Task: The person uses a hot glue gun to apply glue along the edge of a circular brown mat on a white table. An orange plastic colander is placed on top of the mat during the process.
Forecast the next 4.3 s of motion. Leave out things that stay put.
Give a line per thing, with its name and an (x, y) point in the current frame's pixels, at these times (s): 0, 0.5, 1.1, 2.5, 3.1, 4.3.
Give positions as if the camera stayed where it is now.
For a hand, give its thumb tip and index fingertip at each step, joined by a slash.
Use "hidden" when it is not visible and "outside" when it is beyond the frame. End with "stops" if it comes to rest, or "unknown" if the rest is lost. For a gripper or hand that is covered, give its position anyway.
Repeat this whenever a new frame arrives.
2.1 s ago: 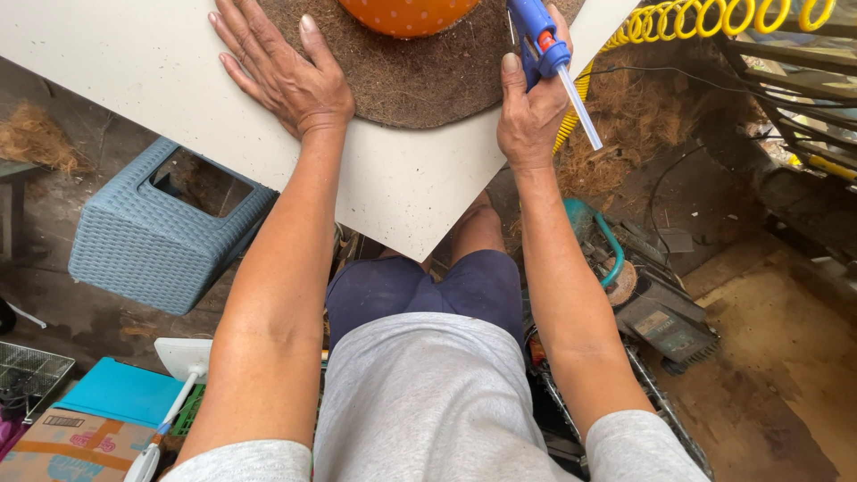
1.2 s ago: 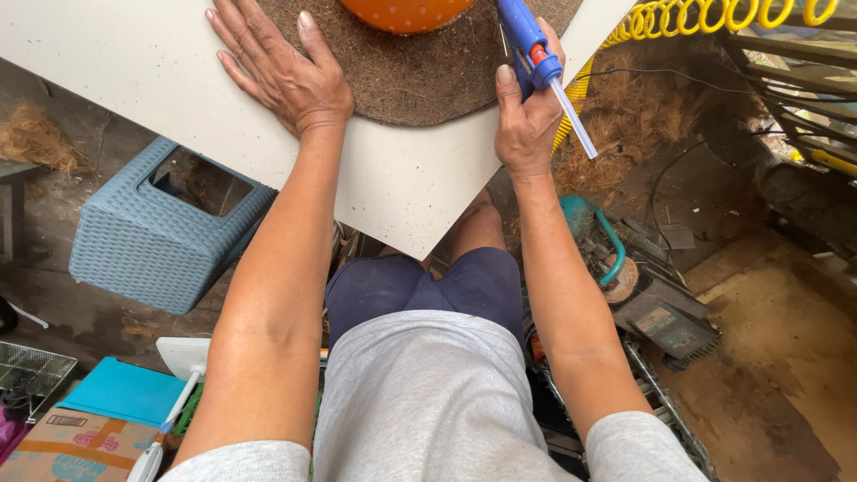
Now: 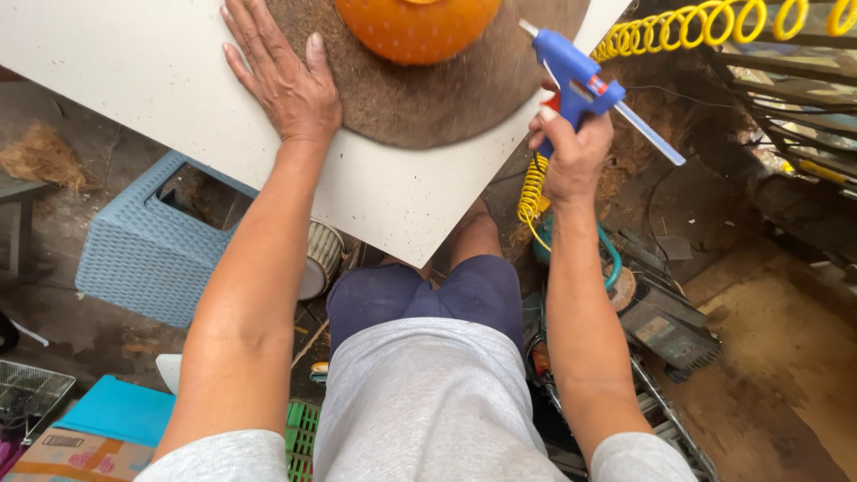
blue hot glue gun: (573, 76) (564, 100) (508, 92) (506, 96) (510, 93) (551, 79)
round brown fiber mat: (422, 78) (425, 85) (420, 97) (420, 97) (420, 97) (420, 109)
orange plastic colander: (418, 21) (417, 33) (420, 54) (420, 54) (420, 54) (415, 39)
left hand: (312, 35)/outside (272, 9)/outside (317, 52)/(271, 31) (322, 55)/(278, 36) (322, 55)/(276, 38) (305, 40)/(246, 5)
right hand: (546, 110)/(551, 89) (547, 120)/(533, 116) (492, 116)/(496, 123) (489, 118)/(500, 102) (493, 115)/(500, 110) (530, 107)/(522, 101)

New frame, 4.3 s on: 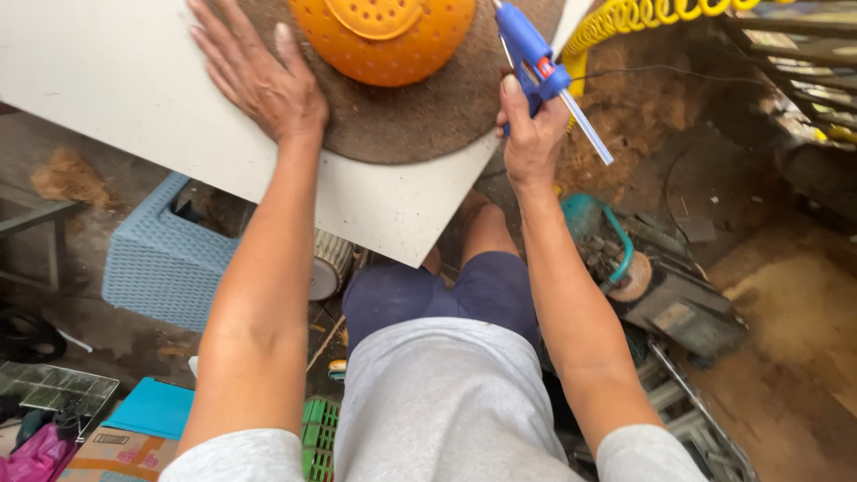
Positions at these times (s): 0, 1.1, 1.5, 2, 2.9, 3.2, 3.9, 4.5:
blue hot glue gun: (532, 56) (517, 76) (531, 82) (531, 83) (525, 87) (526, 90) (520, 95) (518, 99)
orange plastic colander: (383, 27) (392, 66) stops
left hand: (281, 39)/(218, 8) (289, 31)/(227, 5) (294, 26)/(233, 3) (291, 28)/(241, 3) (297, 26)/(250, 6) (297, 26)/(252, 7) (297, 32)/(262, 16) (298, 31)/(264, 17)
right hand: (511, 88)/(505, 82) (493, 91)/(512, 85) (502, 84)/(510, 76) (502, 90)/(505, 92) (499, 98)/(508, 99) (499, 101)/(507, 99) (494, 108)/(510, 100) (491, 113)/(509, 105)

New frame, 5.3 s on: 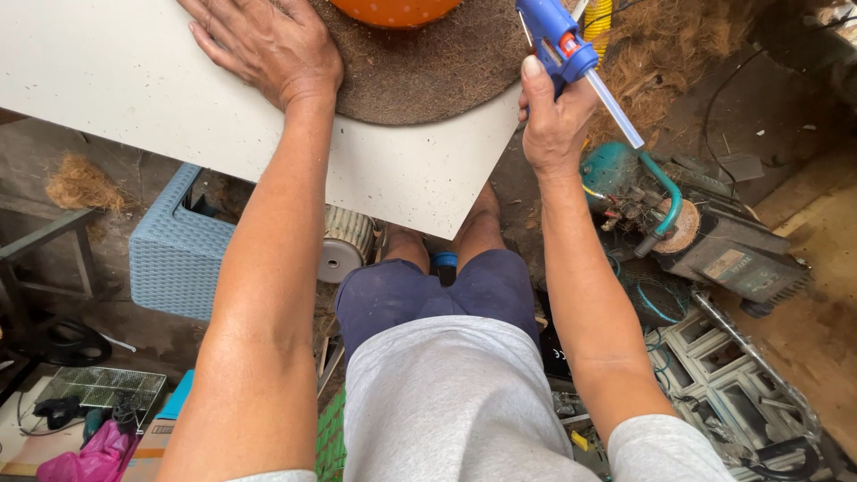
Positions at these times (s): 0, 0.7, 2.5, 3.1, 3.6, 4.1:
blue hot glue gun: (557, 37) (530, 44) (564, 35) (545, 21) (551, 26) (552, 31)
right hand: (530, 64)/(529, 69) (508, 71)/(528, 62) (543, 65)/(539, 64) (520, 51)/(521, 65) (523, 47)/(529, 56) (524, 47)/(535, 30)

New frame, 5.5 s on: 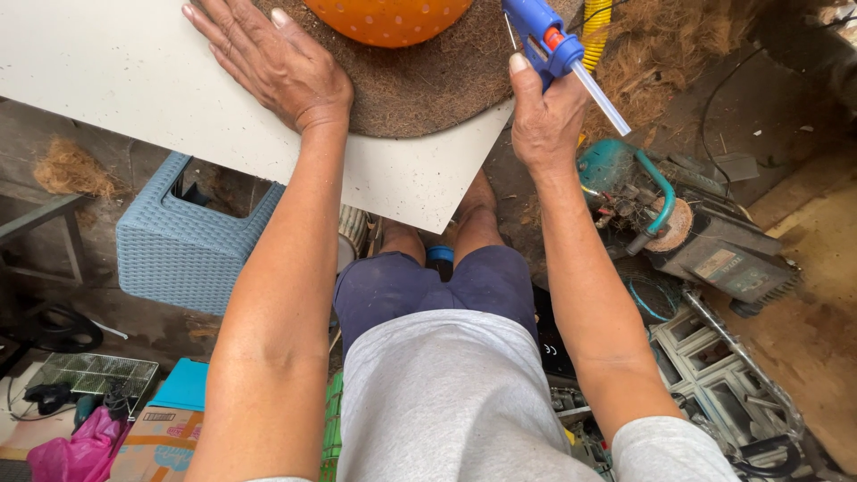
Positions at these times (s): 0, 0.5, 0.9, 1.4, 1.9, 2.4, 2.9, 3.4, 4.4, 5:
blue hot glue gun: (545, 32) outside outside outside outside outside outside (616, 31) (535, 1) (541, 1)
orange plastic colander: (387, 16) outside outside outside outside outside outside outside (377, 5) (377, 5)
left hand: (270, 13)/outside (268, 15)/outside (271, 17)/outside (268, 14)/outside (266, 14)/outside (265, 13)/outside (266, 14)/outside outside stops
right hand: (521, 61)/(533, 45) (559, 30)/(561, 29) outside outside (536, 2)/outside (536, 14)/outside (536, 25)/(545, 13) (594, 68)/(582, 55) (511, 25)/(531, 23) (516, 27)/(535, 14)

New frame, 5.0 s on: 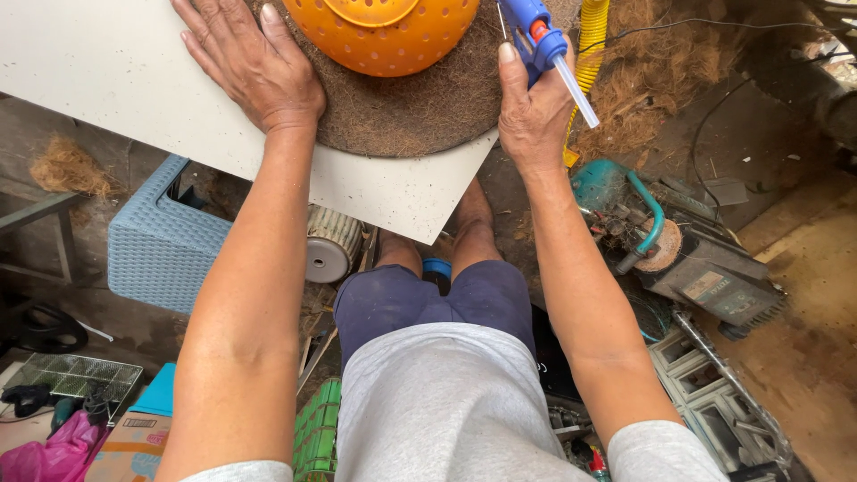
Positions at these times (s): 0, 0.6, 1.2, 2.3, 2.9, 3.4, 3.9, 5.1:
blue hot glue gun: (534, 29) (531, 42) (527, 53) (527, 24) (513, 17) (512, 21) (512, 32) (524, 11)
round brown fiber mat: (394, 91) (394, 91) (394, 91) (378, 86) (379, 81) (379, 81) (379, 81) hidden
orange plastic colander: (382, 24) (382, 24) (382, 24) outside outside outside outside hidden
left hand: (261, 9)/outside (261, 7)/outside (262, 9)/outside outside (236, 2)/outside stops
right hand: (510, 52)/(529, 40) (509, 65)/(527, 55) (506, 78)/(524, 70) (507, 58)/(522, 53) (492, 49)/(510, 45) (494, 52)/(514, 57) (490, 66)/(513, 61) (499, 47)/(517, 39)

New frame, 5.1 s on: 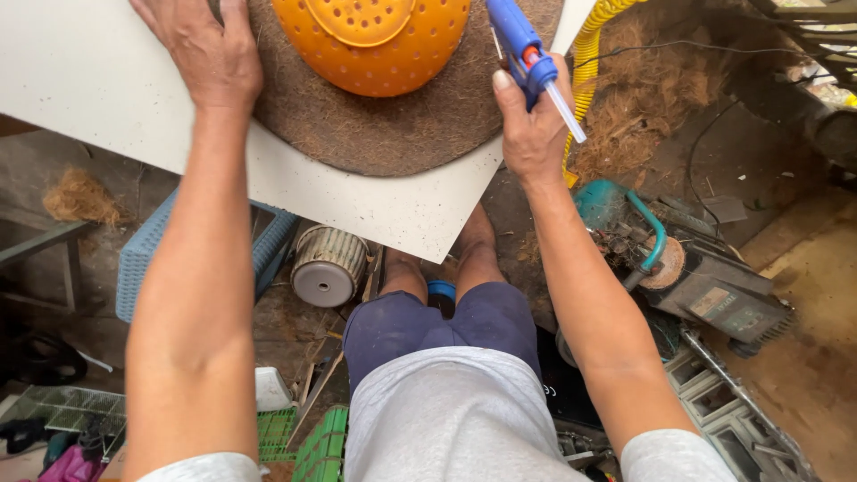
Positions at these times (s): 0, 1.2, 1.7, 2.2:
blue hot glue gun: (521, 47) (522, 54) (517, 64) (515, 70)
right hand: (499, 78)/(514, 71) (499, 77)/(517, 76) (498, 89)/(516, 89) (498, 97)/(517, 105)

